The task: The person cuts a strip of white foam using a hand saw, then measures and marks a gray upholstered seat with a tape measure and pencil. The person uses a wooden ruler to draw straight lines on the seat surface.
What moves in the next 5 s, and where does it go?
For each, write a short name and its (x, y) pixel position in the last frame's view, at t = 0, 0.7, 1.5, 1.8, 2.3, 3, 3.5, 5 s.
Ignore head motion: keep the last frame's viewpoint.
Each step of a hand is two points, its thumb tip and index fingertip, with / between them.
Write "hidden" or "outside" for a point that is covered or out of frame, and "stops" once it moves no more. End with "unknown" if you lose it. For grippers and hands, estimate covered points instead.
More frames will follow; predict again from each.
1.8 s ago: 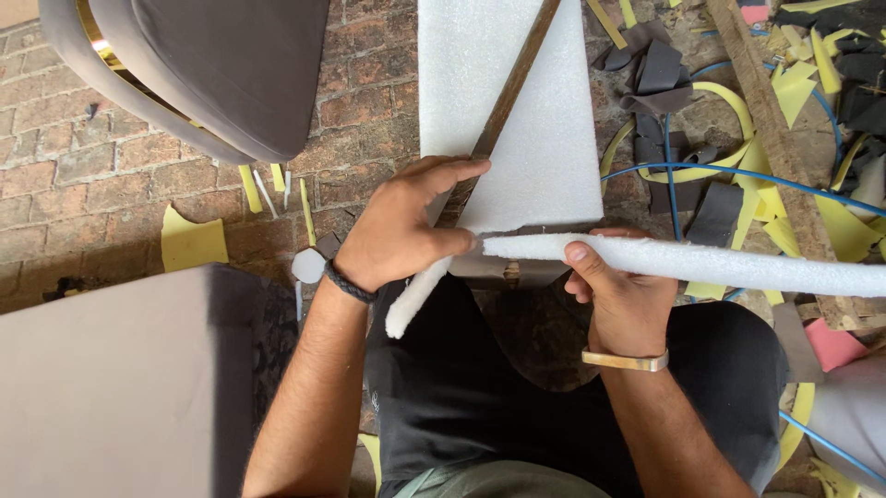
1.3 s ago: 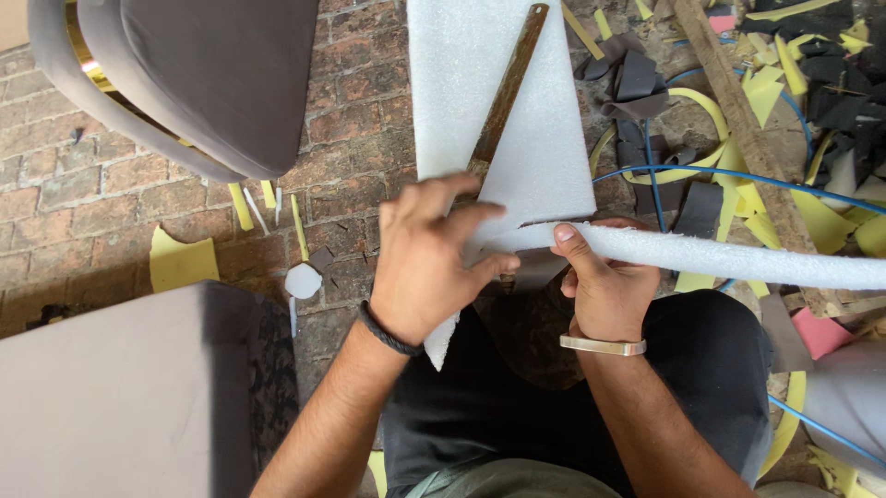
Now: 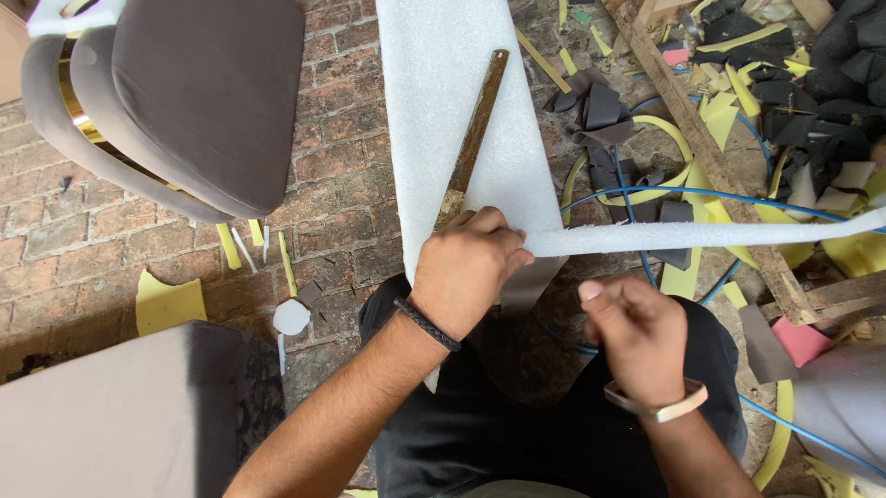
long rusty saw blade: (471, 142) (471, 142) (468, 153) (490, 112) (614, 346) (614, 368) (617, 381) (568, 243)
long white foam strip: (713, 235) (697, 237) (701, 231) (703, 231) (703, 241) (712, 255) (640, 256) (640, 256)
left hand: (531, 260)/(518, 243) (512, 263)/(507, 235) (494, 268)/(498, 267) (496, 268)/(500, 266) (561, 274)/(555, 263) (556, 261)/(549, 256) (556, 256)/(551, 248) (518, 255)/(514, 242)
right hand: (591, 273)/(583, 290) (521, 300)/(523, 238) (463, 169)/(465, 149) (480, 113)/(484, 82) (601, 339)/(611, 292) (590, 375)/(598, 311) (607, 398)/(626, 355) (547, 293)/(543, 287)

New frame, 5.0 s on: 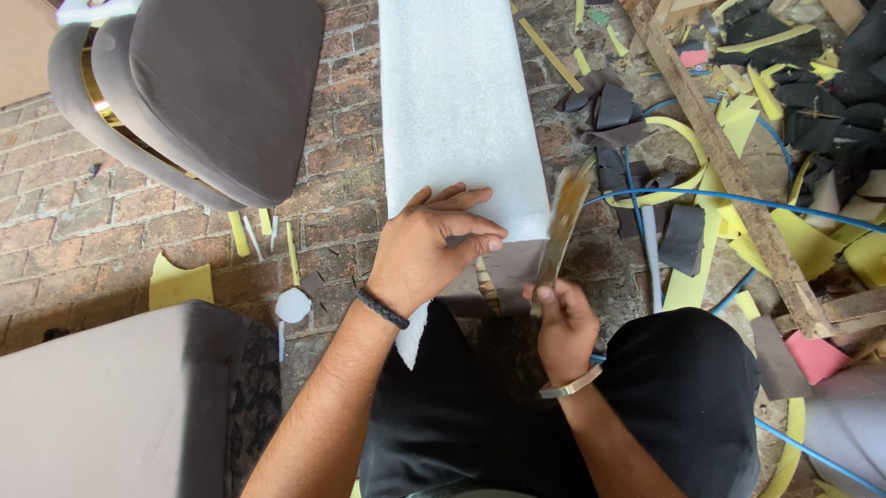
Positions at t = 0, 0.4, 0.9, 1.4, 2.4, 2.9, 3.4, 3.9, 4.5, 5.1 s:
long rusty saw blade: (558, 238) (535, 270) (524, 240) (504, 274) (518, 223) (497, 270) (477, 223) (455, 234) (445, 269) (671, 180)
pointed white foam offcut: (411, 332) (411, 332) (411, 332) (411, 332) (421, 287) (421, 285) (421, 283) (419, 280) (366, 282) hidden
left hand: (501, 247)/(497, 234) (496, 240)/(500, 221) (492, 239)/(500, 216) (458, 280)/(437, 223) (454, 295)/(422, 264) (454, 294)/(427, 263) (455, 295)/(429, 262) (449, 301)/(429, 266) (403, 308)/(374, 285) (516, 224)/(488, 164)
right hand: (541, 291)/(538, 285) (532, 292)/(526, 288) (511, 294)/(503, 288) (499, 295)/(494, 288) (499, 289)/(495, 281) (491, 290)/(491, 282) (484, 292)/(483, 281) (473, 299)/(472, 280) (468, 305)/(468, 294) (583, 256)/(601, 246)

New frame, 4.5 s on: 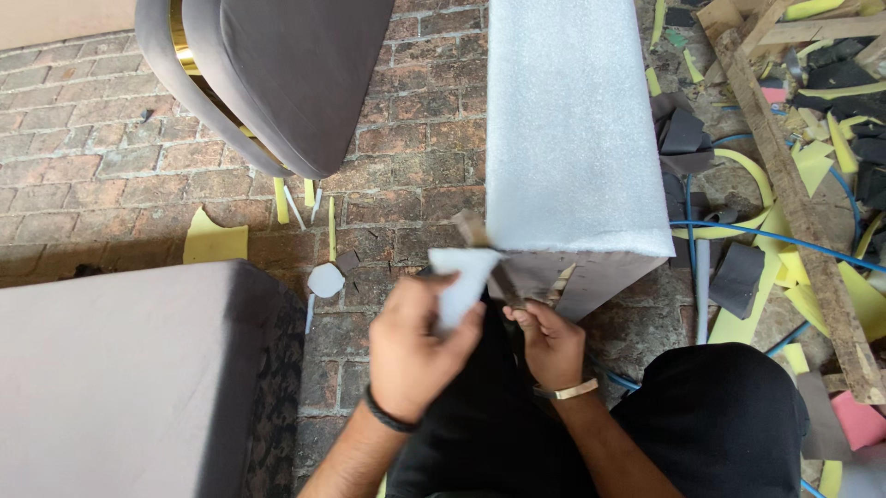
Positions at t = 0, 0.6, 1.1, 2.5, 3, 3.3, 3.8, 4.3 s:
long rusty saw blade: (498, 274) (776, 224) (713, 215) (660, 237) (623, 277) (634, 251) (719, 248) (714, 118)
left hand: (475, 310)/(450, 281) (607, 244)/(586, 176) (631, 244)/(610, 173) (647, 237)/(610, 159) (629, 226)/(613, 162) (602, 216)/(609, 159) (618, 237)/(605, 166) (572, 178)/(557, 135)
right hand: (517, 315)/(518, 303) (661, 287)/(681, 279) (646, 230)/(681, 224) (608, 302)/(602, 299) (599, 307)/(592, 307) (593, 306)/(587, 303) (657, 300)/(658, 298) (644, 215)/(661, 219)

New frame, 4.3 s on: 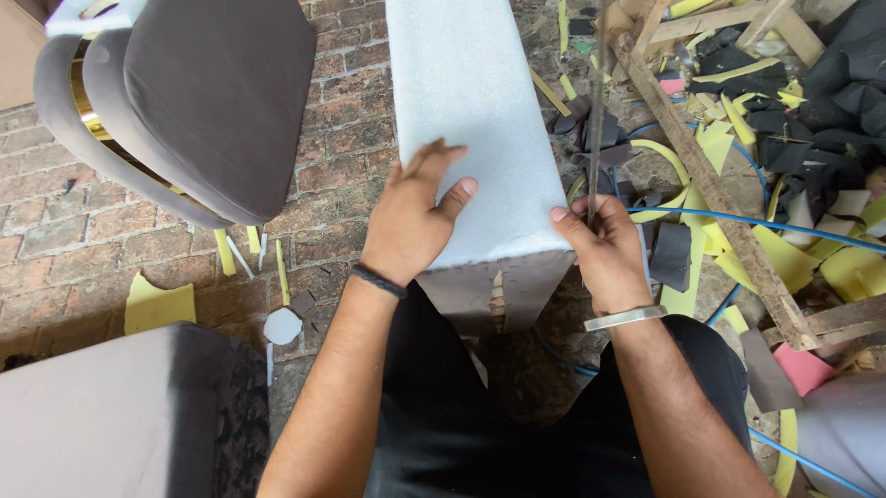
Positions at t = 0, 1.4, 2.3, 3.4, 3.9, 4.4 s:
long rusty saw blade: (597, 118) (605, 178) (594, 271) (457, 57) (446, 57) (438, 52)
left hand: (482, 189)/(464, 151) (516, 275)/(487, 192) (521, 304)/(501, 230) (425, 66)/(430, 4) (419, 68)/(429, 13) (410, 18)/outside
right hand: (556, 212)/(573, 214) (568, 261)/(574, 258) (547, 345)/(630, 339) (449, 81)/(470, 63) (426, 67)/(453, 61) (433, 38)/(446, 57)

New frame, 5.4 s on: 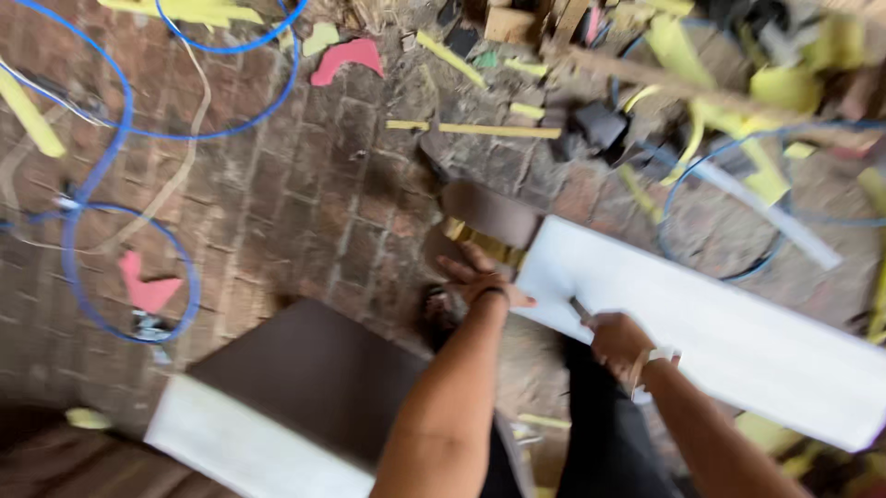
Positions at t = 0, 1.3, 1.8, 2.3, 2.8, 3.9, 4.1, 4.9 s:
long rusty saw blade: (592, 324) (537, 292) (538, 297) (553, 274) (569, 271) (567, 269) (569, 264) (602, 276)
left hand: (533, 306)/(472, 241) (509, 302)/(456, 251) (524, 303)/(550, 247) (524, 305)/(552, 246) (529, 307)/(557, 248) (543, 301)/(554, 246) stops
right hand: (590, 322)/(582, 323) (539, 291)/(547, 294) (536, 322)/(546, 334) (555, 270)/(553, 291) (579, 262)/(574, 255) (595, 287)/(592, 278) (587, 276)/(589, 272) (613, 288)/(627, 285)

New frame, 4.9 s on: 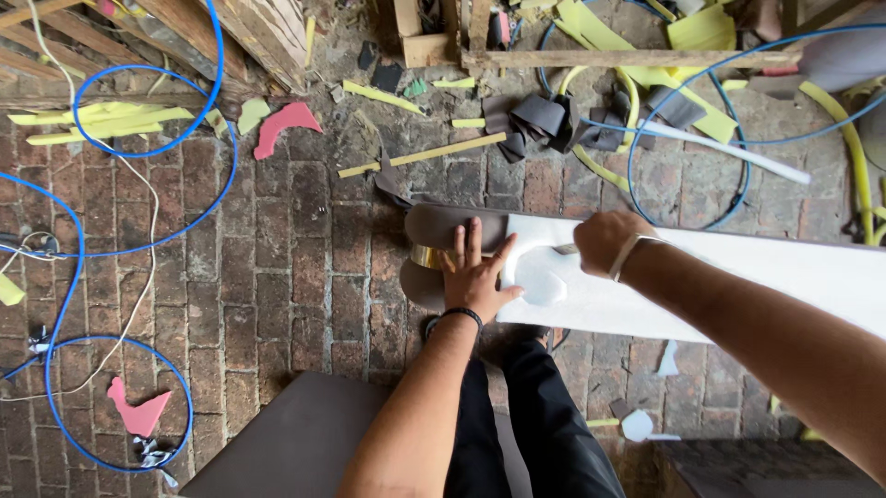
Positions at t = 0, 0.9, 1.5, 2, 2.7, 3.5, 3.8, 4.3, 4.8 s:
long rusty saw blade: (570, 249) (583, 284) (618, 316) (623, 350) (564, 310) (521, 284) (518, 261) (515, 325) (512, 314)
round white foam disc: (540, 275) (540, 275) (542, 277) (543, 276) (369, 217) (404, 227) stops
left hand: (521, 292)/(514, 234) (519, 295)/(512, 236) (517, 296)/(510, 238) (513, 310)/(525, 249) (415, 241)/(367, 213) (503, 245)/(494, 216) (498, 245)/(493, 217) (491, 241)/(493, 210) (493, 237)/(494, 211)
right hand: (585, 257)/(598, 250) (601, 308)/(615, 304) (634, 339)/(620, 334) (647, 364)/(628, 382) (582, 395)/(574, 383) (514, 346)/(515, 349) (512, 330)/(518, 336) (506, 378)/(509, 376) (499, 381)/(496, 389)

